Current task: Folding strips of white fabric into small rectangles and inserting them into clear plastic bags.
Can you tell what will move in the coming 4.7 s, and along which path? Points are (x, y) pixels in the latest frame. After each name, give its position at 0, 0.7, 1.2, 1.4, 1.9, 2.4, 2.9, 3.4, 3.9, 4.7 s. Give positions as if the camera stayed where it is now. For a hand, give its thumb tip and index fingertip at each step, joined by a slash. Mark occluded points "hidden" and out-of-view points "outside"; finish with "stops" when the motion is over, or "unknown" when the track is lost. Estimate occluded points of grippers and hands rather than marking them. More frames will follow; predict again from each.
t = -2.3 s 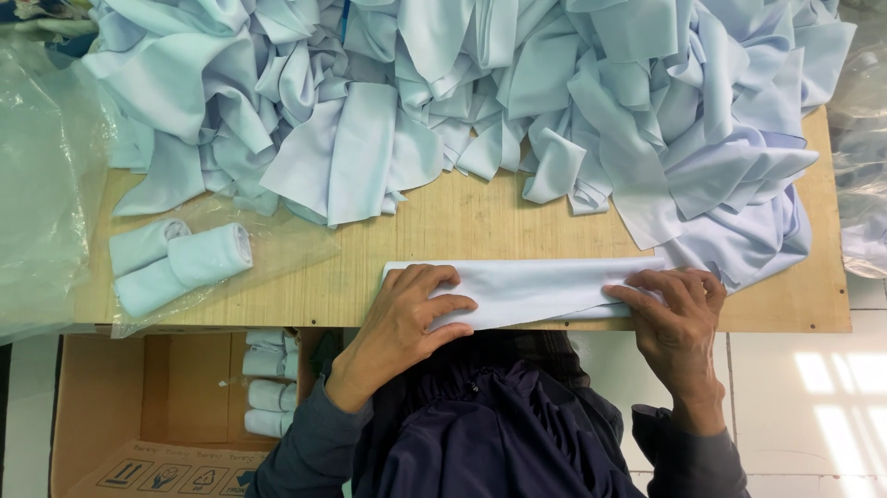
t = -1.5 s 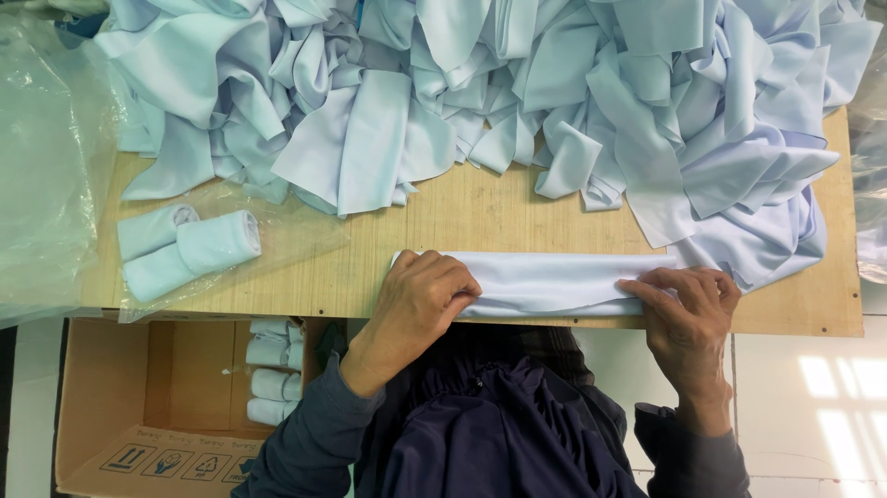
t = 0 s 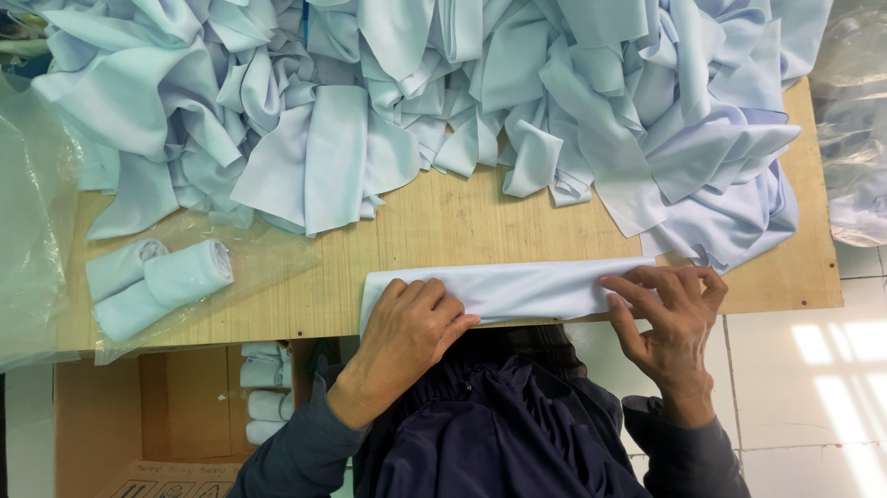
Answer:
white fabric strip: (510, 292) (513, 289) (513, 289) (509, 288) (481, 285) (463, 291) (464, 291) (455, 292) (443, 292) (444, 293)
left hand: (476, 317)/(447, 319) (482, 318)/(541, 272) (495, 317)/(562, 265) (501, 316)/(574, 264) (501, 309)/(576, 263) (476, 321)/(527, 251) (478, 325)/(519, 275) (481, 321)/(521, 273) (483, 317)/(515, 267) (483, 321)/(510, 247)
right hand: (611, 290)/(603, 282) (649, 262)/(647, 249) (617, 268)/(639, 253) (615, 265)/(638, 260) (582, 279)/(591, 256) (550, 282)/(553, 237) (558, 290)/(587, 247) (542, 298)/(553, 264) (533, 313)/(539, 268) (508, 304)/(514, 275)

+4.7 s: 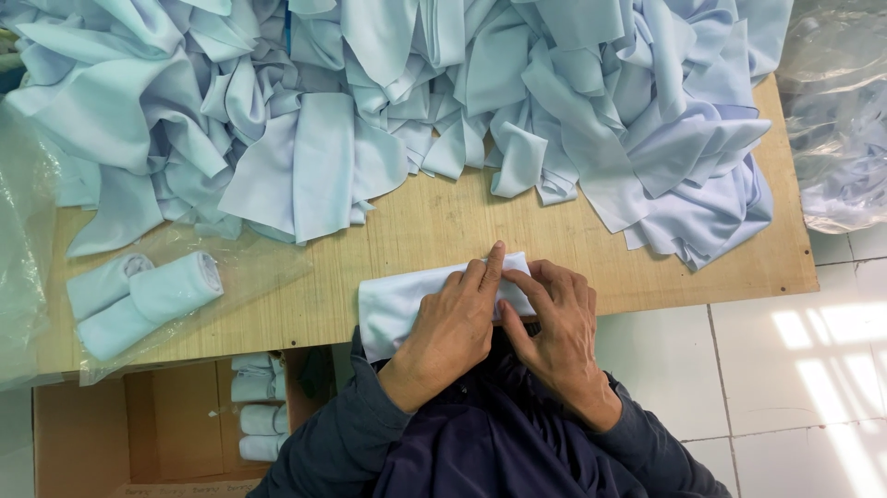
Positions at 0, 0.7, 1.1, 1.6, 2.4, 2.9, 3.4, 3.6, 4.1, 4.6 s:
white fabric strip: (437, 293) (455, 267) (454, 277) (449, 290) (442, 287) (441, 288) (449, 269) stops
left hand: (476, 319)/(499, 245) (483, 295)/(479, 277) (464, 292)/(457, 276) (443, 293)/(443, 280) (430, 326)/(441, 329) (446, 340)/(451, 333) (471, 319)/(474, 313) (480, 330)/(475, 315) (462, 317)/(470, 307) (465, 319)/(473, 309)
right hand: (500, 301)/(505, 272) (507, 258)/(471, 231) (489, 301)/(470, 253) (477, 265)/(462, 243) (480, 259)/(463, 239) (475, 266)/(463, 231) (474, 241)/(457, 244) (472, 244)/(456, 249) (471, 254)/(450, 242) (484, 277)/(454, 253)

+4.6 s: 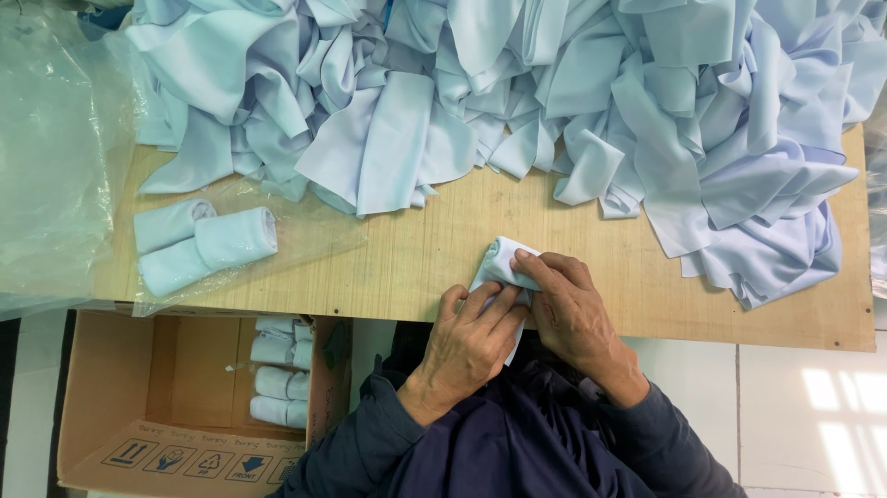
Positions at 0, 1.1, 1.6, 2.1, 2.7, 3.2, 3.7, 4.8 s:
white fabric strip: (504, 268) (516, 287) (513, 288) (516, 285) (515, 285) (515, 285) (510, 284) (507, 280)
left hand: (513, 318)/(524, 310) (507, 270)/(513, 263) (499, 275)/(511, 266) (500, 276)/(514, 267) (498, 274)/(512, 267) (498, 276)/(512, 268) (483, 322)/(504, 303) (523, 338)/(511, 329)
right hand: (539, 280)/(519, 250) (533, 266)/(525, 232) (540, 308)/(513, 306) (543, 321)/(519, 315) (520, 332)/(515, 321) (541, 275)/(547, 235) (522, 269)/(521, 233) (520, 266)/(517, 235)

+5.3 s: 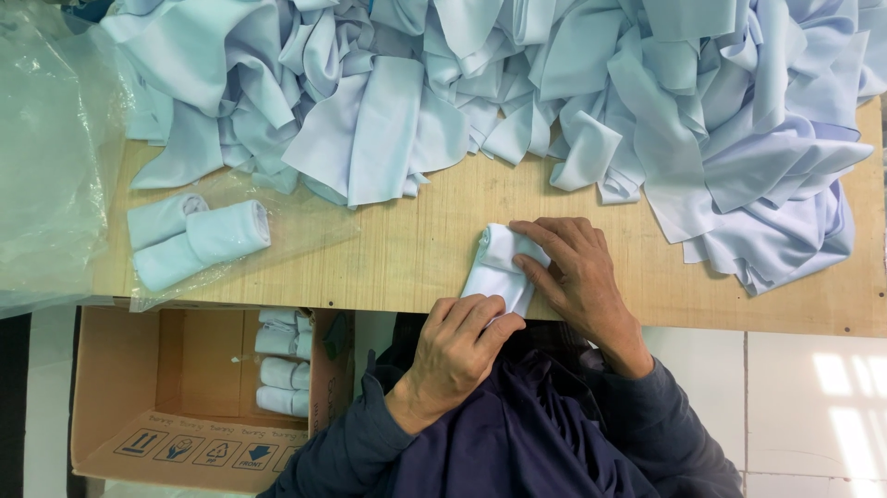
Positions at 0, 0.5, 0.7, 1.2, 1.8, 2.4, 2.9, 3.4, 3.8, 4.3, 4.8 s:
white fabric strip: (504, 268) (503, 268) (504, 268) (503, 266) (504, 266) (503, 266) (496, 270) (493, 277) (493, 284) (492, 285) (501, 272)
left hand: (510, 312)/(515, 321) (496, 306)/(502, 305) (522, 310)/(515, 316) (510, 324)/(506, 319) (489, 321)/(501, 313) (513, 313)/(503, 314) (500, 312)/(506, 310) (496, 315)/(500, 321) (486, 316)/(491, 322) (492, 304)/(479, 249) (491, 298)/(488, 245)
right hand: (518, 258)/(516, 225) (518, 257)/(514, 223) (518, 256)/(514, 224) (519, 255)/(515, 221) (519, 255)/(514, 223) (517, 258)/(514, 224) (511, 266)/(506, 240) (507, 293)/(491, 274) (516, 309)/(489, 291) (502, 314)/(494, 305) (517, 279)/(519, 226)

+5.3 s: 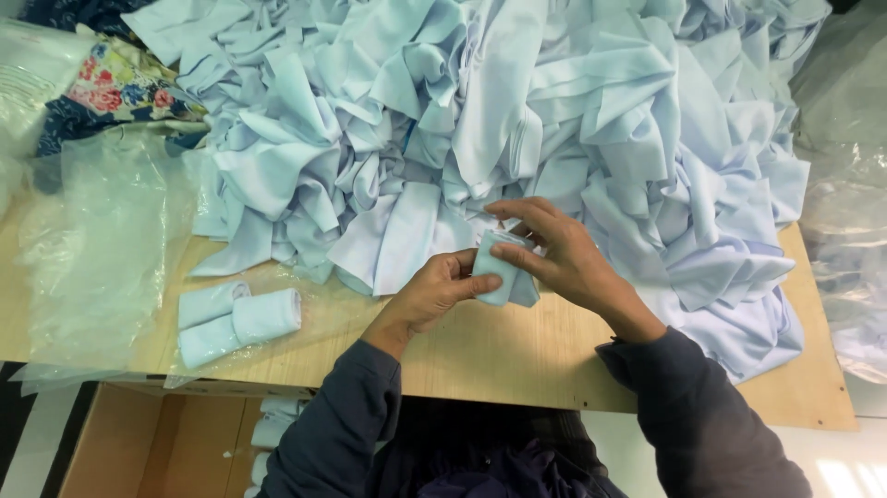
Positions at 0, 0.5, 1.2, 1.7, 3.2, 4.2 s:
white fabric strip: (503, 270) (457, 235) (462, 245) (466, 253) (463, 283) (427, 323)
left hand: (506, 279)/(511, 258) (459, 246)/(459, 221) (468, 257)/(467, 233) (473, 263)/(476, 239) (470, 309)/(459, 270) (354, 348)/(350, 351)
right hand: (496, 249)/(490, 208) (478, 241)/(474, 229) (484, 250)/(482, 235) (482, 251)/(489, 228) (478, 293)/(461, 259) (440, 328)/(434, 301)

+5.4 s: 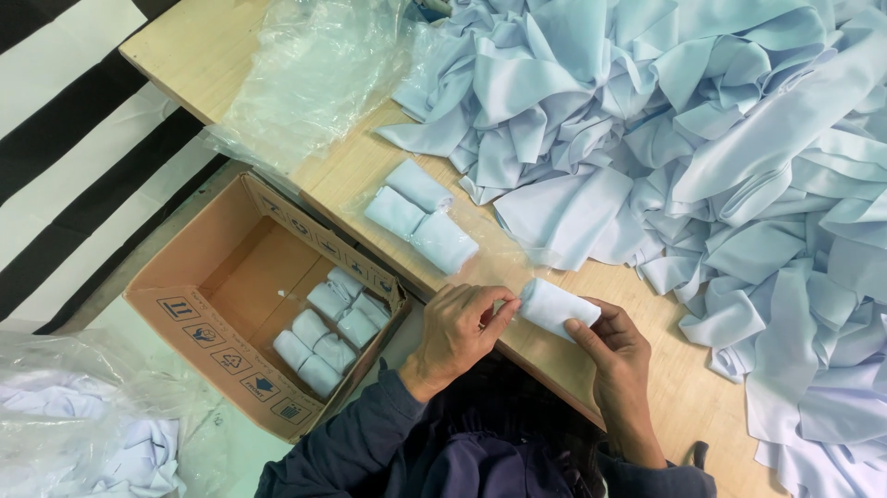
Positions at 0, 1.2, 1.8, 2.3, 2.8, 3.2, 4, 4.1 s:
white fabric strip: (559, 310) (528, 256) (539, 255) (533, 249) (516, 233) (496, 223) (478, 223) (478, 223)
clear plastic bag of fabric rolls: (443, 239) (453, 230) (462, 230) (467, 229) (464, 227) (458, 226) (462, 236) (460, 237)
left hand: (516, 301)/(508, 299) (491, 239)/(474, 229) (508, 239)/(509, 218) (528, 231)/(526, 226) (531, 242)/(534, 236) (530, 242)/(530, 236) (522, 301)/(535, 260) (525, 314)/(539, 276)
right hand: (572, 324)/(580, 303) (538, 274)/(551, 271) (542, 269)/(564, 249) (544, 255)/(548, 255) (518, 264)/(530, 260) (515, 259)/(514, 268) (597, 273)/(585, 264) (603, 263)/(594, 248)

